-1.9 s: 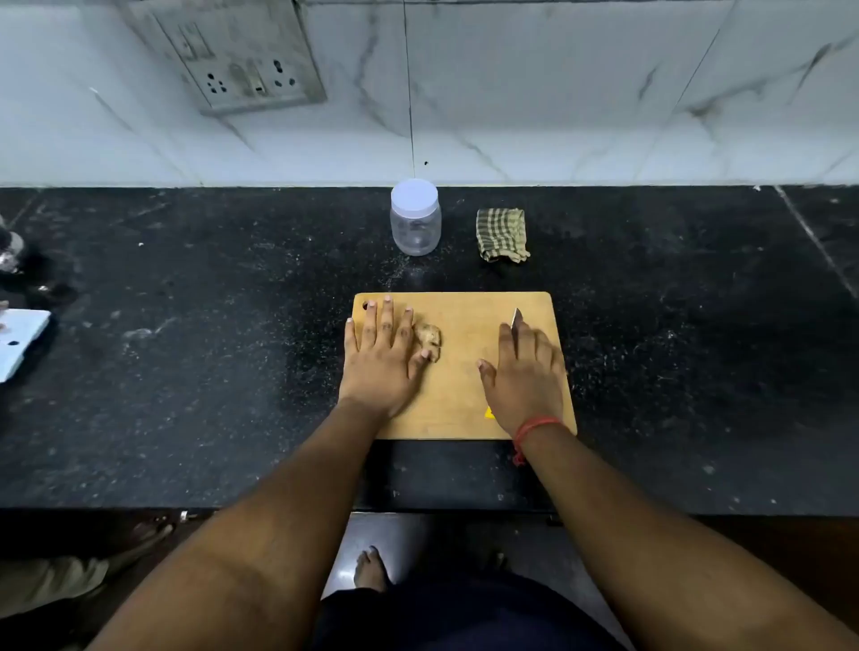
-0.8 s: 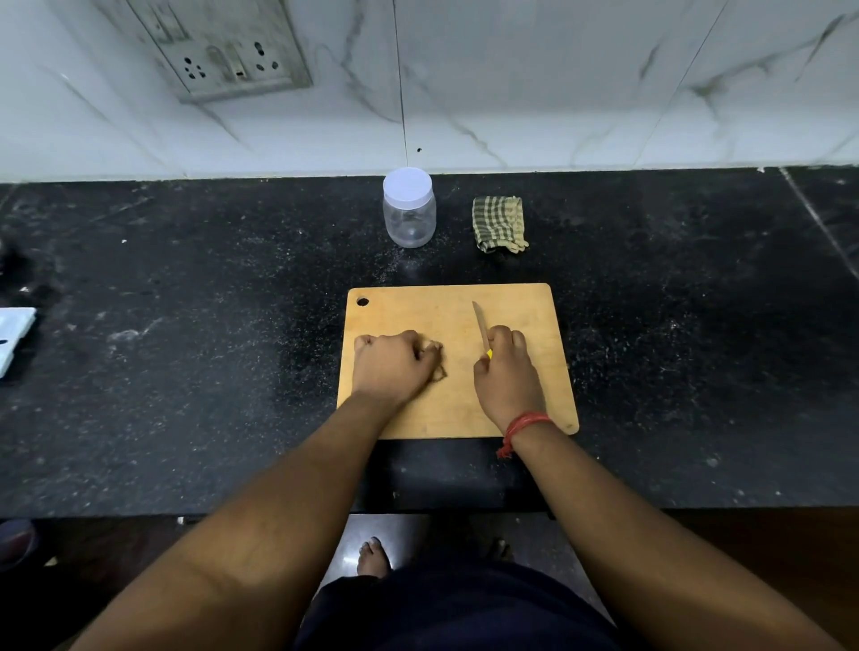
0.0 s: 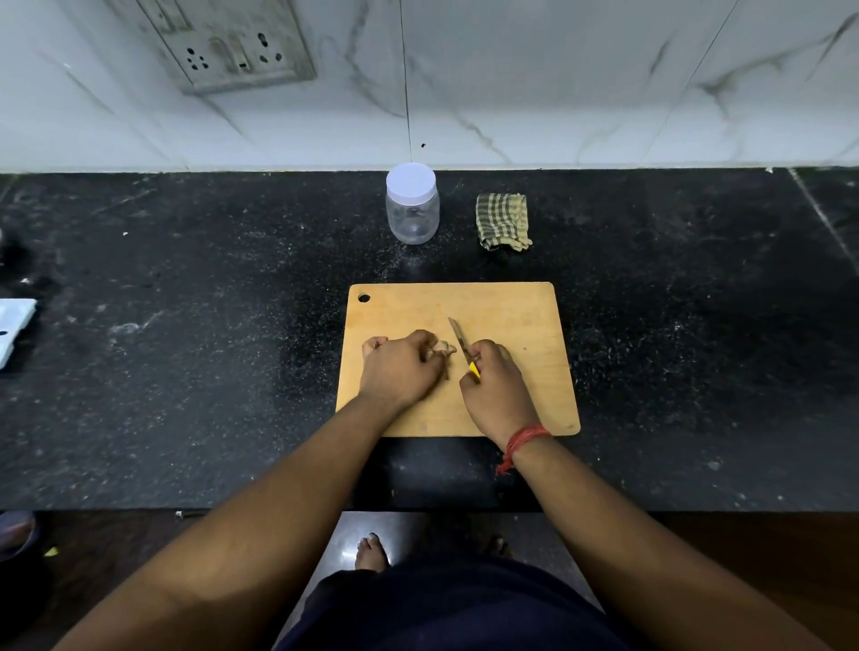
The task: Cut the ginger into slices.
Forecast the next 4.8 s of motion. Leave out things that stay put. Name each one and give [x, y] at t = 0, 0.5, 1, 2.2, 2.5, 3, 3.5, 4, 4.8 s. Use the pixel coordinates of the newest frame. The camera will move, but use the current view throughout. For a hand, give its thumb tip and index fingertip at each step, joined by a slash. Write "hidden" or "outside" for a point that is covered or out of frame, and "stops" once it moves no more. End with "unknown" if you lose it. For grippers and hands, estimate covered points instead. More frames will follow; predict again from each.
yellow-handled knife: [470, 360] [467, 359] [456, 355] [457, 364] [466, 368] [473, 371] [498, 371] [526, 367] [484, 359]
left hand: [438, 348]/[434, 342] [424, 333]/[416, 340] [430, 332]/[422, 329] [428, 335]/[425, 335] [428, 338]/[424, 339] [426, 339]/[422, 340] [426, 338]/[424, 339] [430, 338]/[433, 329] [424, 338]/[405, 348]
right hand: [469, 372]/[467, 350] [470, 368]/[465, 344] [458, 365]/[459, 350] [482, 394]/[469, 374] [491, 396]/[477, 382] [488, 402]/[480, 383] [497, 382]/[502, 383] [523, 379]/[525, 372] [486, 367]/[486, 373]

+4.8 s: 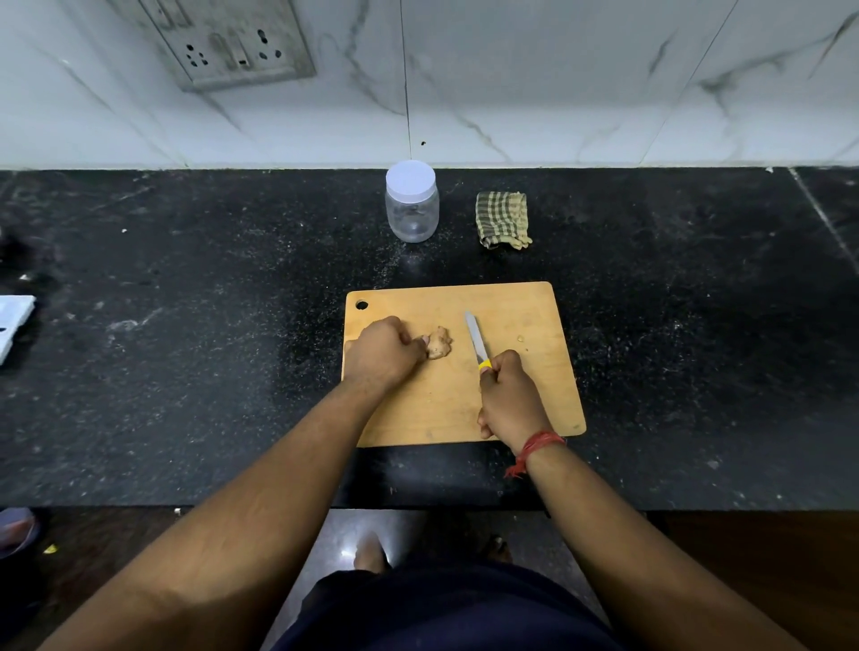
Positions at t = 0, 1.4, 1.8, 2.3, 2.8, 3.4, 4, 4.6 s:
yellow-handled knife: [483, 357] [445, 329] [446, 341] [454, 354] [480, 369] [487, 381] [492, 353] [509, 363]
left hand: [423, 336]/[404, 346] [431, 345]/[425, 339] [432, 349]/[431, 333] [432, 348]/[433, 333] [430, 348]/[432, 333] [432, 348]/[431, 332] [440, 338]/[432, 320] [442, 359]/[429, 333]
right hand: [485, 365]/[485, 372] [455, 359]/[450, 326] [460, 371]/[453, 331] [468, 394]/[459, 354] [489, 395]/[487, 372] [485, 376]/[478, 406] [492, 369]/[493, 370] [513, 383]/[514, 376]

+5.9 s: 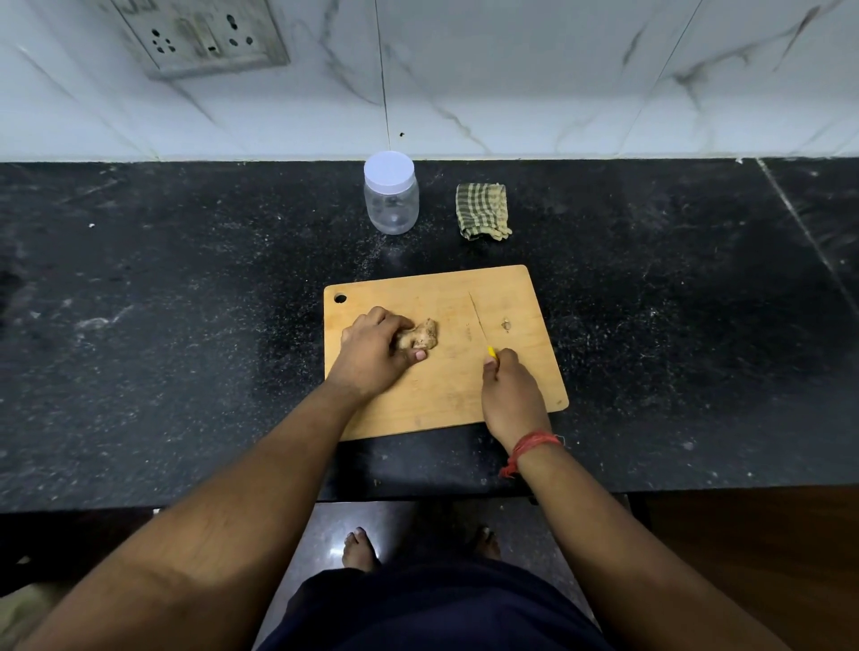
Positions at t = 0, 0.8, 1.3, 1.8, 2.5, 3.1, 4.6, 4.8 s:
yellow-handled knife: [489, 345] [460, 343] [444, 339] [435, 337] [430, 334] [422, 325] [425, 335] [428, 338]
knobby ginger root: [415, 337] [412, 328] [418, 325] [416, 324] stops
left hand: [423, 352]/[412, 324] [411, 344]/[407, 301] [411, 330]/[417, 313] [412, 332]/[412, 315] [413, 333]/[413, 318] [408, 326]/[407, 315] [402, 327]/[411, 316] [401, 328]/[412, 313]
right hand: [490, 356]/[490, 363] [463, 360]/[463, 349] [453, 362]/[452, 343] [444, 361]/[443, 334] [445, 372]/[437, 348] [434, 367]/[434, 335] [448, 383]/[431, 381] [443, 382]/[438, 371]

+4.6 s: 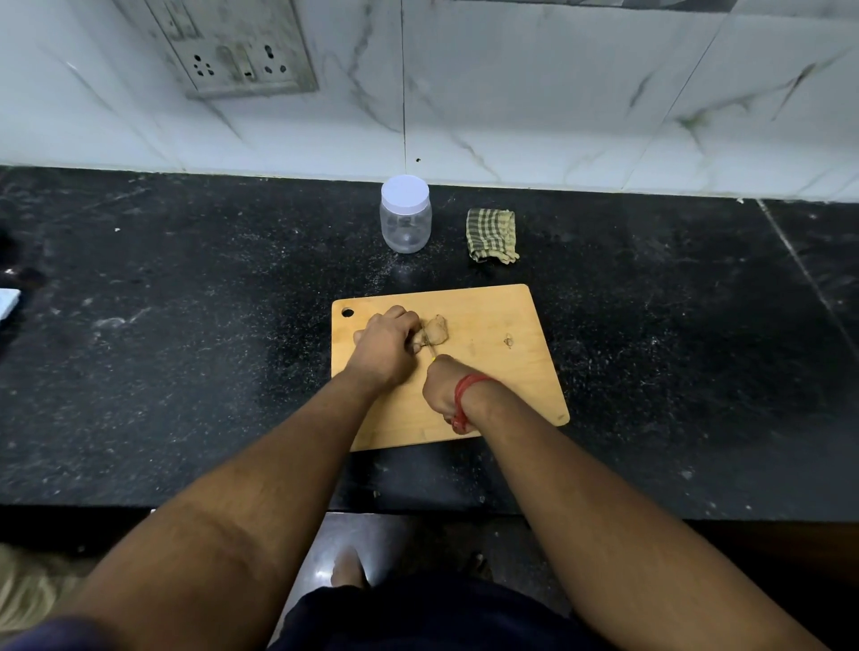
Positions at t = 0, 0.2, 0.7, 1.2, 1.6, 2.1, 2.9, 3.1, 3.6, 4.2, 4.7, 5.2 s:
yellow-handled knife: [432, 350] [435, 354] [434, 360] [439, 372] [441, 376] [441, 389] [496, 358] [492, 366] [495, 376] [486, 375] [468, 372] [451, 366]
knobby ginger root: [420, 336] [420, 337] [421, 342] [421, 345] [421, 345] [409, 340] [418, 340] [400, 337] [389, 334] [376, 331] stops
small ginger chunk: hidden hidden hidden hidden hidden [442, 345] [453, 349] [431, 343] [405, 339] [427, 350] [428, 353] [434, 354]
left hand: [410, 343]/[419, 332] [409, 343]/[420, 329] [409, 345]/[422, 332] [410, 348]/[421, 335] [412, 348]/[424, 333] [401, 349]/[410, 339] [442, 351]/[451, 335] [417, 347]/[425, 331] [391, 342]/[391, 333] [421, 363]/[420, 342] [419, 355]/[430, 339] [434, 361]/[427, 351]
right hand: [452, 398]/[436, 396] [447, 398]/[443, 387] [444, 400]/[436, 403] [454, 409]/[464, 374] [447, 408]/[439, 415] [460, 429]/[456, 404] [494, 395]/[481, 385] [489, 395]/[479, 393] [484, 399]/[478, 398] [480, 401]/[471, 401] [465, 389]/[459, 390] [458, 391]/[452, 383]

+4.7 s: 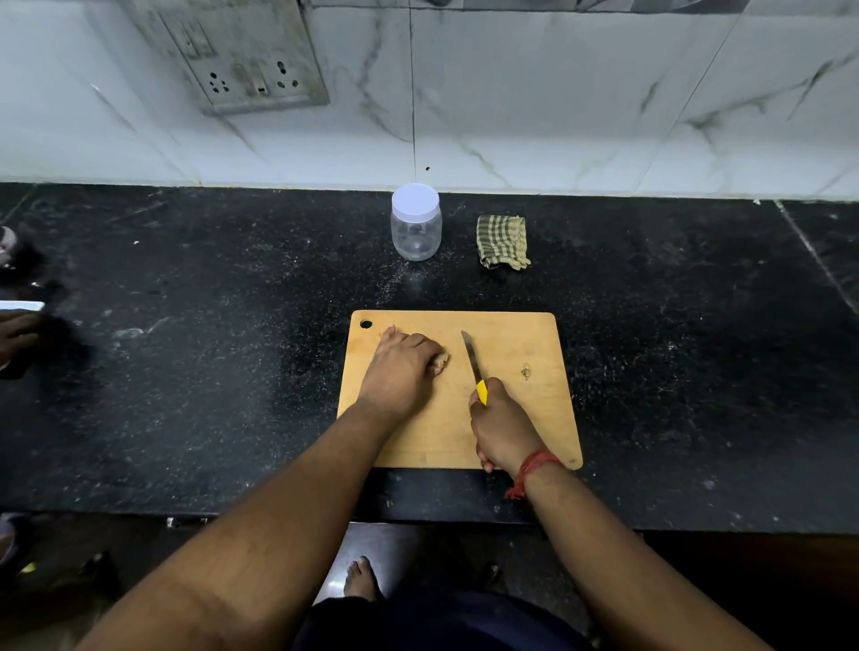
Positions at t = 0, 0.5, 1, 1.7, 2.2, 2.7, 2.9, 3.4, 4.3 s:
yellow-handled knife: [479, 378] [462, 372] [461, 374] [455, 368] [456, 364] [460, 382] [461, 387] [479, 399] [466, 381]
left hand: [429, 362]/[441, 346] [445, 368]/[438, 358] stops
right hand: [477, 396]/[471, 397] [470, 398]/[464, 390] [471, 403]/[464, 384] [464, 410]/[463, 379] [470, 404]/[462, 381] [474, 423]/[470, 387] [476, 428]/[470, 395] [492, 438]/[477, 430] [471, 409]/[462, 398]

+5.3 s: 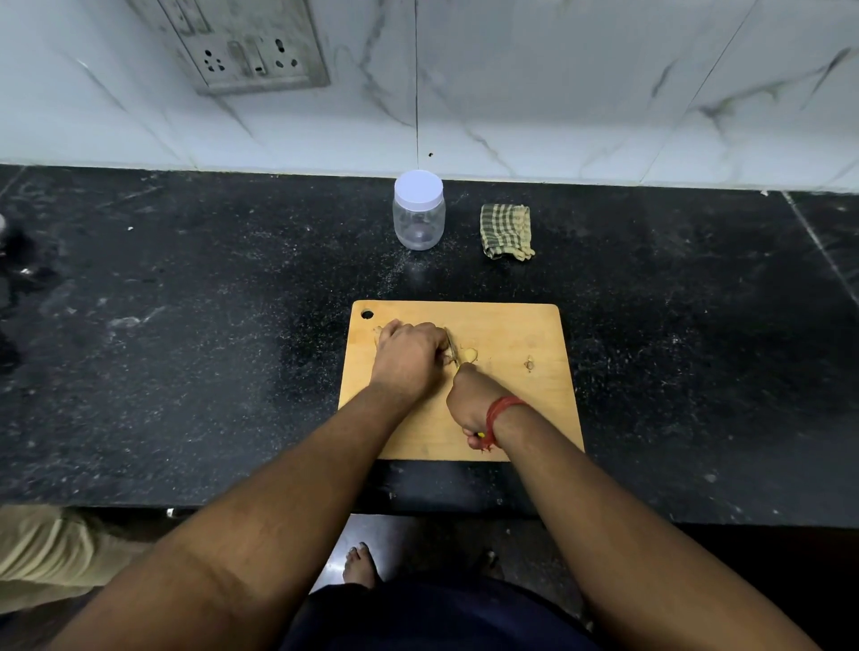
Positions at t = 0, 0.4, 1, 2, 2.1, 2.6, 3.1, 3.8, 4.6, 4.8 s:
yellow-handled knife: [456, 360] [458, 376] [474, 392] [461, 364] [461, 365] [459, 359] [461, 360] [460, 356] [463, 383] [469, 383]
left hand: [433, 355]/[442, 357] [437, 349]/[441, 350] [439, 348]/[444, 352] [424, 351]/[444, 350] [424, 350]/[442, 351] [438, 353]/[443, 352] [444, 348]/[444, 352] [432, 349]/[442, 351] [432, 337]/[438, 339] [432, 338]/[439, 341]
right hand: [469, 400]/[461, 366] [471, 417]/[465, 380] [480, 432]/[471, 427] [467, 387]/[465, 370] [468, 389]/[466, 369] [470, 401]/[468, 362] [470, 400]/[470, 362] [469, 394]/[473, 345] [477, 421]/[464, 408] [478, 416]/[463, 409]

